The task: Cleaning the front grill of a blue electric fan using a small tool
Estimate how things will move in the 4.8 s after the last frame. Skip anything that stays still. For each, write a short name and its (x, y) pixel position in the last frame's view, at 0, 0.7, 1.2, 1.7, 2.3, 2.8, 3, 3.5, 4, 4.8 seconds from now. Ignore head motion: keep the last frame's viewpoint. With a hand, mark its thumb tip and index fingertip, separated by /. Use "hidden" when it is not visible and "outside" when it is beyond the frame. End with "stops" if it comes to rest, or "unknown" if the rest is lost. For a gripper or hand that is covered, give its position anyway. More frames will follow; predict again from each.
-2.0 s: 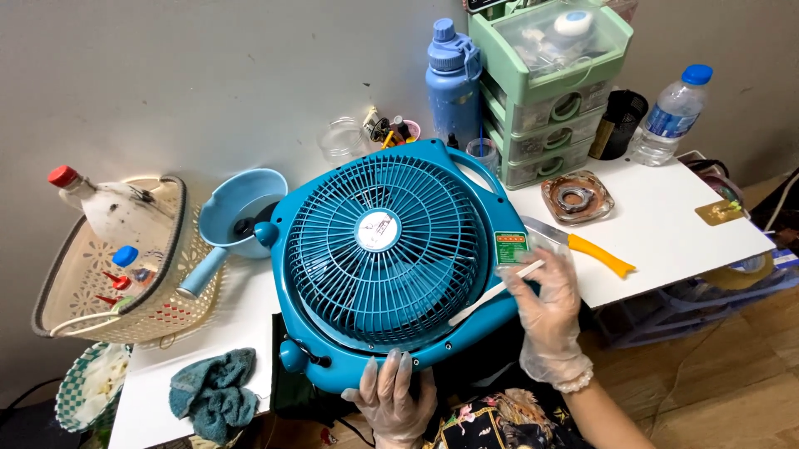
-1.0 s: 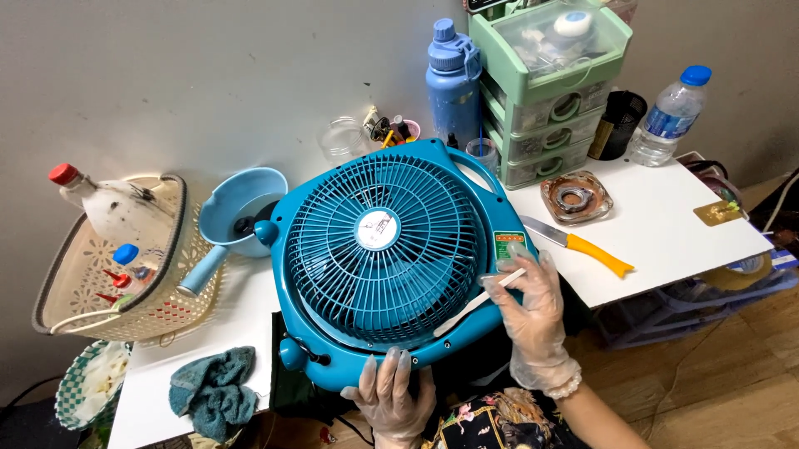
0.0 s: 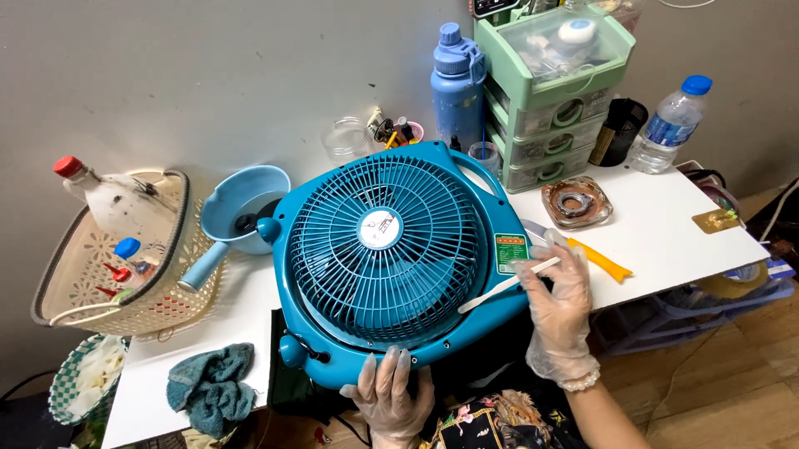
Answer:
small white cleaning brush: (508, 283) (501, 288) (491, 294) (473, 305) (505, 285) (491, 293) (505, 286) (506, 286) (482, 300) (502, 289)
right hand: (517, 273)/(545, 248) (509, 277)/(532, 254) (500, 281)/(527, 251) (482, 291)/(505, 263) (514, 274)/(543, 246) (501, 280)/(525, 252) (514, 276)/(540, 249) (516, 274)/(542, 247) (492, 287)/(511, 266) (509, 279)/(533, 255)

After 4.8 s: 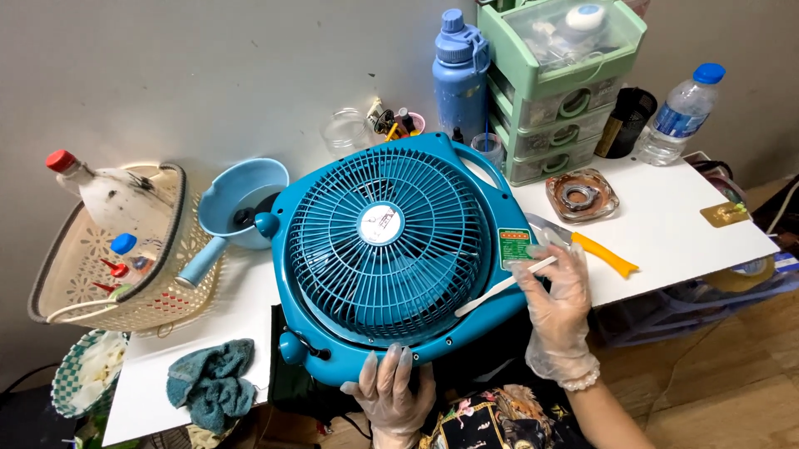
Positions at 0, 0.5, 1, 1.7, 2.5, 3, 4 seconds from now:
small white cleaning brush: (504, 284) (503, 287) (499, 287) (506, 283) (485, 299) (510, 283) (503, 287)
right hand: (512, 273)/(536, 249) (514, 276)/(548, 247) (507, 278)/(535, 247) (521, 273)/(546, 248) (494, 288)/(519, 258) (522, 274)/(547, 247) (511, 275)/(522, 266)

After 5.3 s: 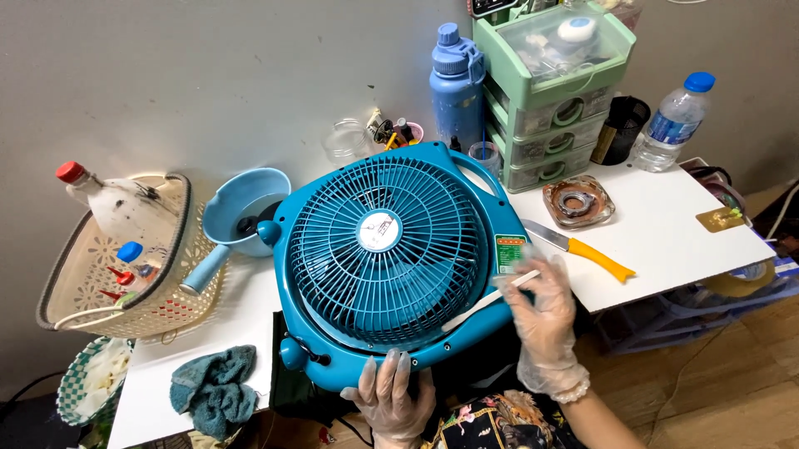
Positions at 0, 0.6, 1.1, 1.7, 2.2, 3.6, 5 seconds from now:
small white cleaning brush: (491, 298) (480, 304) (474, 309) (479, 305) (477, 308) (512, 286) (492, 298)
right hand: (500, 287)/(520, 260) (490, 290)/(503, 273) (485, 295)/(503, 269) (489, 292)/(509, 267) (490, 293)/(511, 264) (523, 277)/(547, 255) (500, 286)/(509, 283)

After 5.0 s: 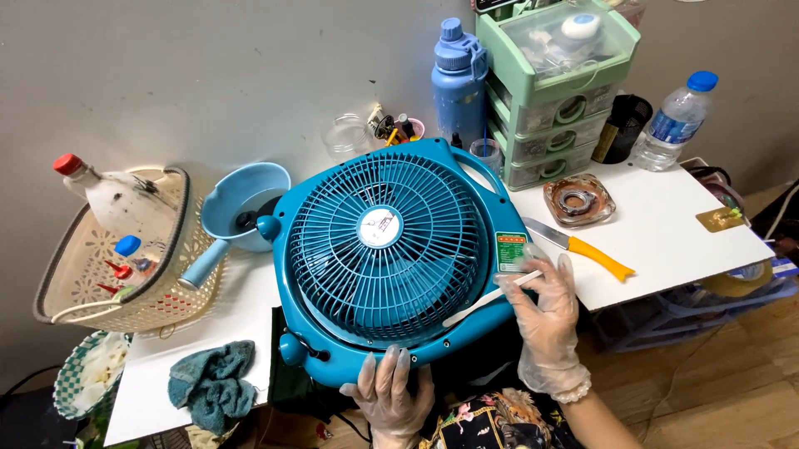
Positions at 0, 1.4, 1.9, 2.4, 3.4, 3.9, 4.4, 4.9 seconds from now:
small white cleaning brush: (492, 297) (481, 302) (491, 304) (487, 306) (475, 310) (480, 307) (501, 301) (499, 297)
right hand: (501, 285)/(509, 282) (492, 286)/(510, 288) (493, 287)/(515, 274) (502, 289)/(512, 292) (483, 297)/(494, 294) (486, 299)/(514, 270) (499, 296)/(516, 280) (502, 285)/(512, 285)

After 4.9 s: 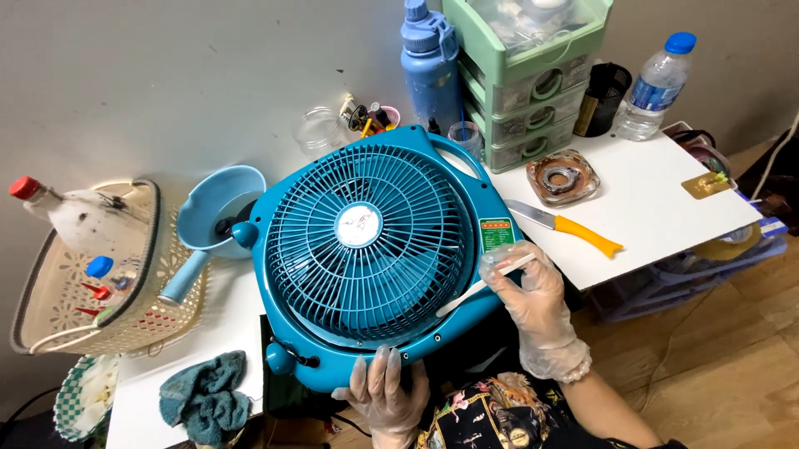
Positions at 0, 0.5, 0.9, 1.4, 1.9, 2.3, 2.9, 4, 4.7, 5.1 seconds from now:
small white cleaning brush: (484, 283) (456, 314) (492, 286) (477, 290) (461, 307) stops
right hand: (487, 271)/(496, 270) (455, 312)/(466, 310) (494, 276)/(507, 276) (472, 278)/(480, 280) (459, 303)/(464, 302) (457, 300)/(463, 301) (462, 300)/(472, 304) (463, 302)/(473, 301) (457, 302)/(472, 308) (453, 301)/(469, 308)

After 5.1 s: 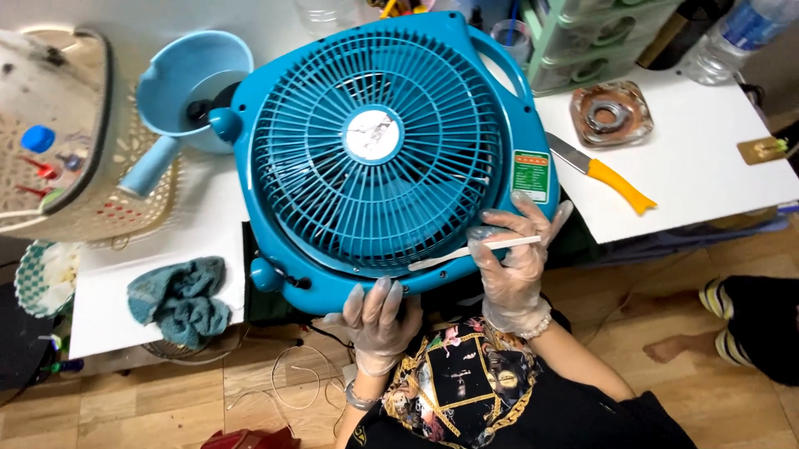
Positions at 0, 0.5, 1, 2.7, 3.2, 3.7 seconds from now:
small white cleaning brush: (474, 249) (476, 249) (481, 249) (484, 252) (499, 249) (510, 244)
left hand: (412, 298)/(404, 286) (408, 298)/(393, 292) (405, 299)/(387, 293) unknown
right hand: (467, 239)/(482, 248) (476, 240)/(482, 242) (482, 240)/(487, 241) (479, 246)/(499, 226) (482, 245)/(547, 201) (491, 240)/(567, 198)

